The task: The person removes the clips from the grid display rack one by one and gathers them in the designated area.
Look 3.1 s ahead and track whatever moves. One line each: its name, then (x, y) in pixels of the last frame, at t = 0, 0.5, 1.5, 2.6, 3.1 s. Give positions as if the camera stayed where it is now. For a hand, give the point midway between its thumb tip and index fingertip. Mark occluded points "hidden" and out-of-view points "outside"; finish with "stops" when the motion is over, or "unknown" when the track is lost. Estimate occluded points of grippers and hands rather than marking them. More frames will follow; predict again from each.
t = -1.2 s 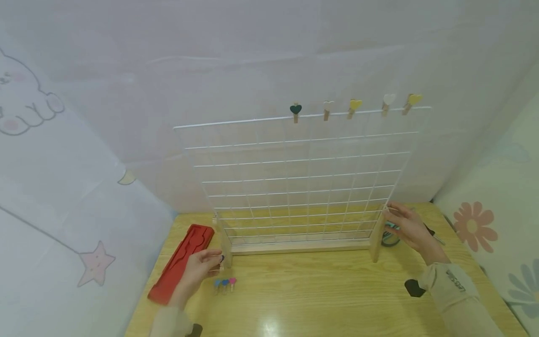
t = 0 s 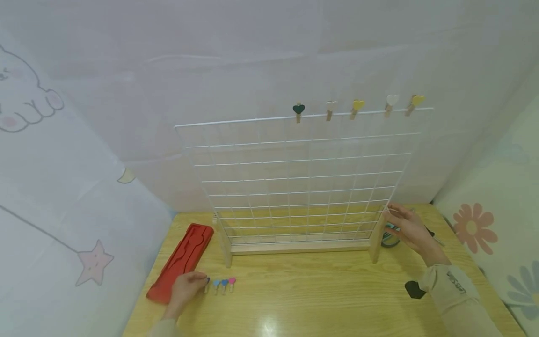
left hand: (200, 279) (200, 281) (203, 270) (248, 214) (271, 177)

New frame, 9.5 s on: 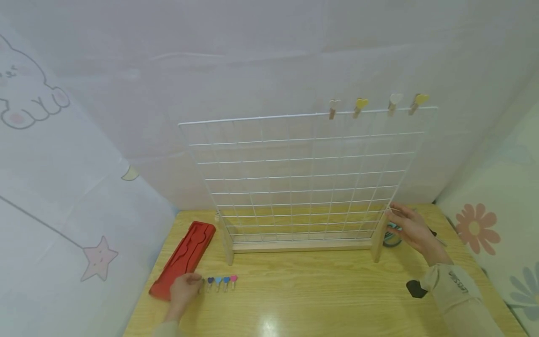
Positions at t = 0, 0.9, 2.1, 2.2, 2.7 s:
left hand: (194, 280) (192, 276) (249, 218) (254, 214) (277, 190)

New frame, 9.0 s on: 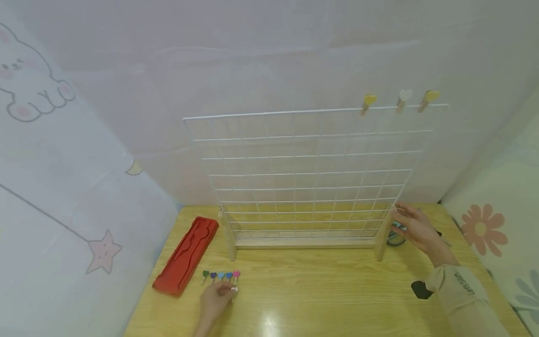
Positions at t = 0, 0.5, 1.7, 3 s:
left hand: (229, 288) (228, 289) (257, 259) (325, 176)

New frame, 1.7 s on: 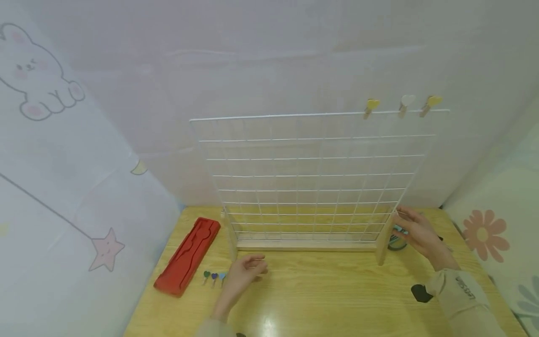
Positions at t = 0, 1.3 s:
left hand: (258, 260) (328, 178)

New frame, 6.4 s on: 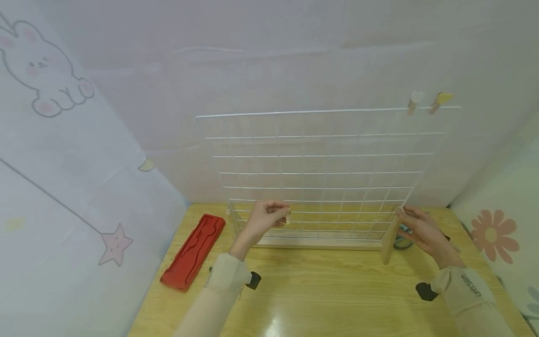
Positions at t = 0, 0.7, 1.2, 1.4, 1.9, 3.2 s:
yellow heart clip: (287, 217) (263, 247) (245, 270) (239, 277) (228, 291) (230, 291)
left hand: (283, 210) (257, 240) (238, 261) (232, 268) (223, 285) (222, 276)

